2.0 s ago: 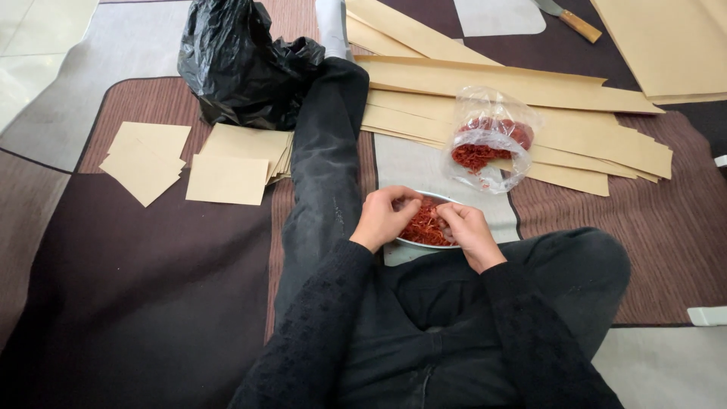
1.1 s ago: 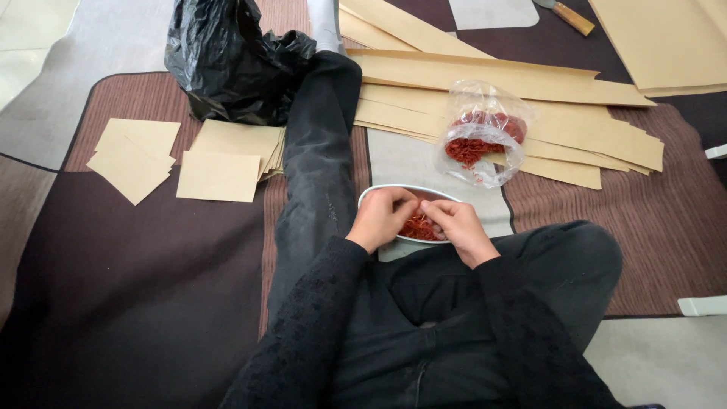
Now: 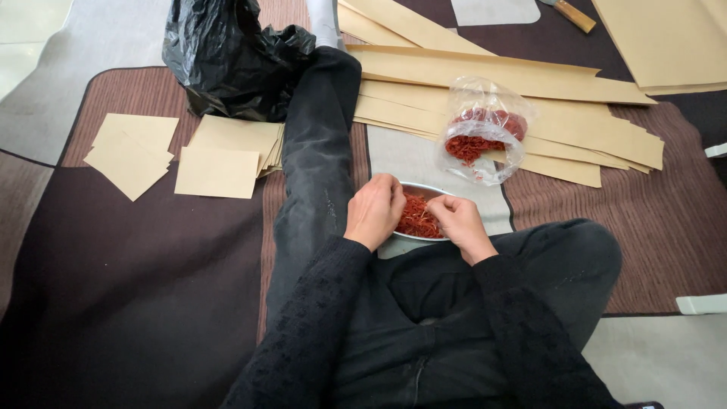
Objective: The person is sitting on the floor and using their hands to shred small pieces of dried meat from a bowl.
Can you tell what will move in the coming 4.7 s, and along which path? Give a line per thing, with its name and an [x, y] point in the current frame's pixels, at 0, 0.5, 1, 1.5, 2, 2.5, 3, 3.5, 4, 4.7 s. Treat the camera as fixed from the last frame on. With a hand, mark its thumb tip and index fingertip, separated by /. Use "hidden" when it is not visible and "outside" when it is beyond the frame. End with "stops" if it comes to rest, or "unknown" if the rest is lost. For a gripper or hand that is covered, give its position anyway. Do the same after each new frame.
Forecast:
small clump of red dried meat: [429, 209] [444, 207] [428, 211] [436, 208] [423, 206] [423, 205] [425, 205] [422, 207] [423, 211] [430, 203]
left hand: [398, 191]/[396, 194] [389, 187]/[388, 191] [399, 209]/[395, 211] [408, 208]/[411, 199] [414, 208]/[413, 203] [406, 201]/[406, 198] [402, 204]/[402, 202] [409, 209]/[414, 198] [411, 207]/[410, 203] [409, 201]/[405, 202]
right hand: [429, 206]/[425, 209] [443, 206]/[441, 207] [425, 209]/[432, 214] [443, 197]/[427, 182] [421, 209]/[423, 183] [425, 210]/[422, 189] [432, 202]/[425, 185] [426, 206]/[421, 185] [431, 200]/[417, 192] [434, 193]/[424, 191]

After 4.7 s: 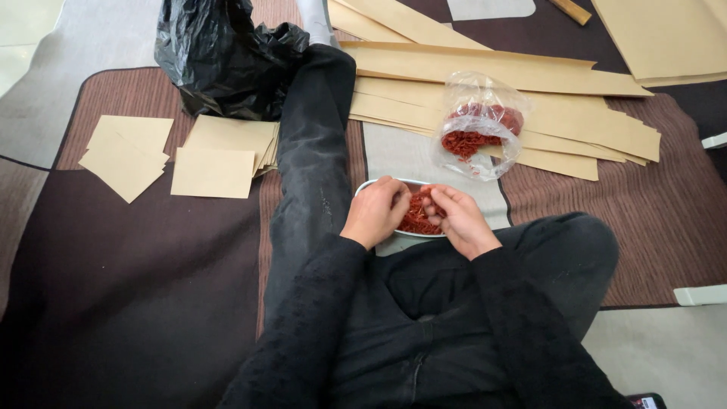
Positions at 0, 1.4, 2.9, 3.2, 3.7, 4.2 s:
small clump of red dried meat: [427, 200] [432, 193] [423, 201] [412, 202] stops
right hand: [431, 190]/[422, 188] [437, 187]/[432, 183] [421, 197]/[417, 197] [414, 204]/[414, 199] [414, 199]/[413, 199] [423, 199]/[420, 198]

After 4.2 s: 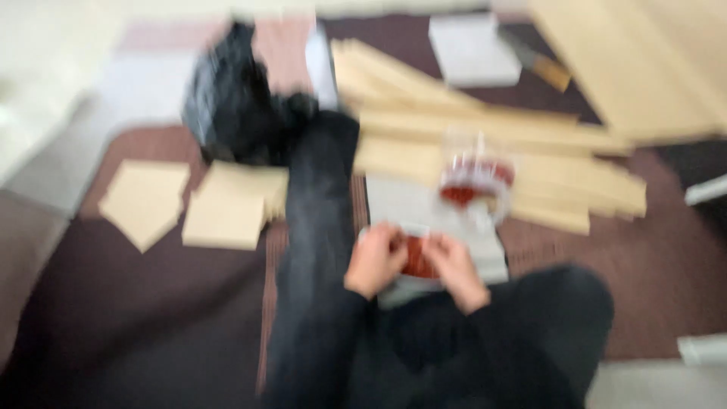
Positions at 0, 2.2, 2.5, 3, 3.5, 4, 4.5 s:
small clump of red dried meat: [418, 245] [406, 271] [412, 252] [417, 255] stops
left hand: [403, 245]/[401, 243] [398, 272]/[397, 274] [407, 254]/[403, 253] [405, 249]/[408, 246] [407, 259]/[408, 254] [406, 255]/[405, 254] [406, 256]/[402, 255]
right hand: [425, 245]/[422, 243] [409, 272]/[408, 270] [411, 256]/[411, 252] [420, 247]/[416, 248] [417, 250]/[414, 250] [419, 248]/[418, 247] [415, 253]/[412, 263]

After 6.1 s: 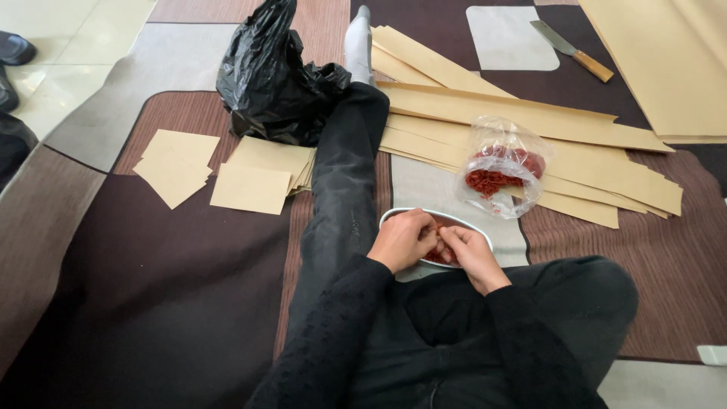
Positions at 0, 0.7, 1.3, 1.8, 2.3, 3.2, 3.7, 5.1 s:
small clump of red dried meat: [440, 233] [438, 236] [441, 232] hidden hidden [439, 228] [446, 234] [508, 190]
left hand: [432, 234]/[427, 234] [429, 236]/[423, 231] [436, 233]/[437, 225] [434, 225]/[430, 228] [438, 233]/[437, 228] [434, 227]/[432, 224] [428, 223]/[430, 223] [434, 223]/[432, 214]

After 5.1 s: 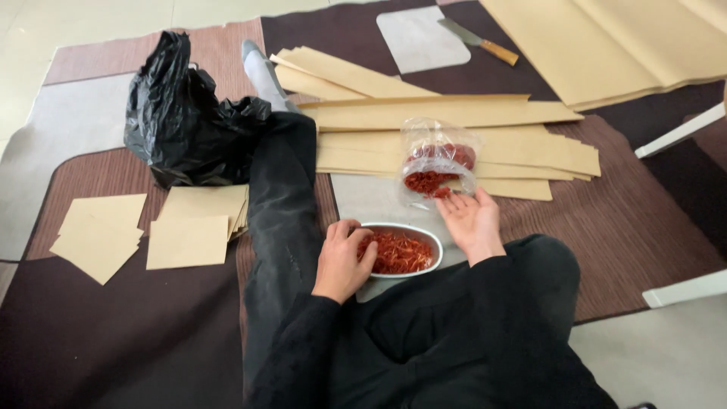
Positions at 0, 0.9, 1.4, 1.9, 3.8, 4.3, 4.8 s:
oval metal bowl of shredded meat: [392, 250] [392, 250] [392, 254] [382, 235] stops
left hand: [373, 246]/[370, 237] [438, 263]/[447, 236] [355, 234]/[327, 230] [406, 222]/[384, 190] unknown
right hand: [481, 188]/[460, 189] [435, 234]/[400, 232] [447, 218]/[452, 223] [539, 273]/[573, 255] unknown

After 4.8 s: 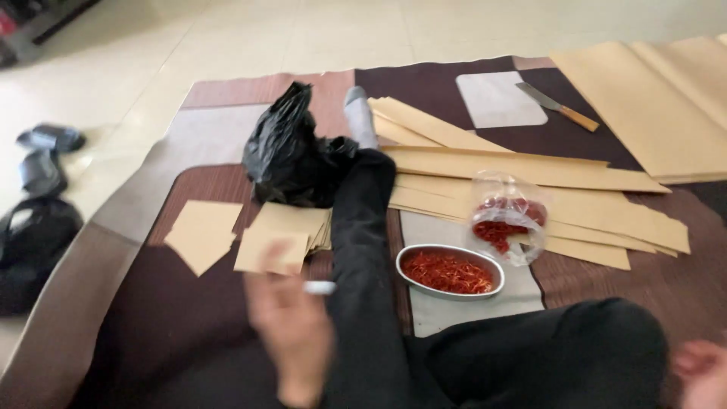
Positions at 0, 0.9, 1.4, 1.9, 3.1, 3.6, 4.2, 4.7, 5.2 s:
oval metal bowl of shredded meat: [450, 272] [450, 272] [438, 269] [430, 280] [429, 290] stops
piece of red dried meat: hidden hidden hidden hidden [454, 263] [448, 277] [439, 289] stops
small white stick-like object: [319, 287] outside hidden hidden hidden hidden hidden hidden hidden
left hand: [298, 273]/[287, 243] [474, 272]/[473, 233] [428, 279]/[425, 264] [452, 316]/[449, 279] [429, 253]/[425, 241] [432, 280]/[433, 269] [428, 291]/[431, 284] [423, 288]/[423, 285] [428, 290]/[427, 285]
right hand: [707, 327]/[701, 316] outside unknown

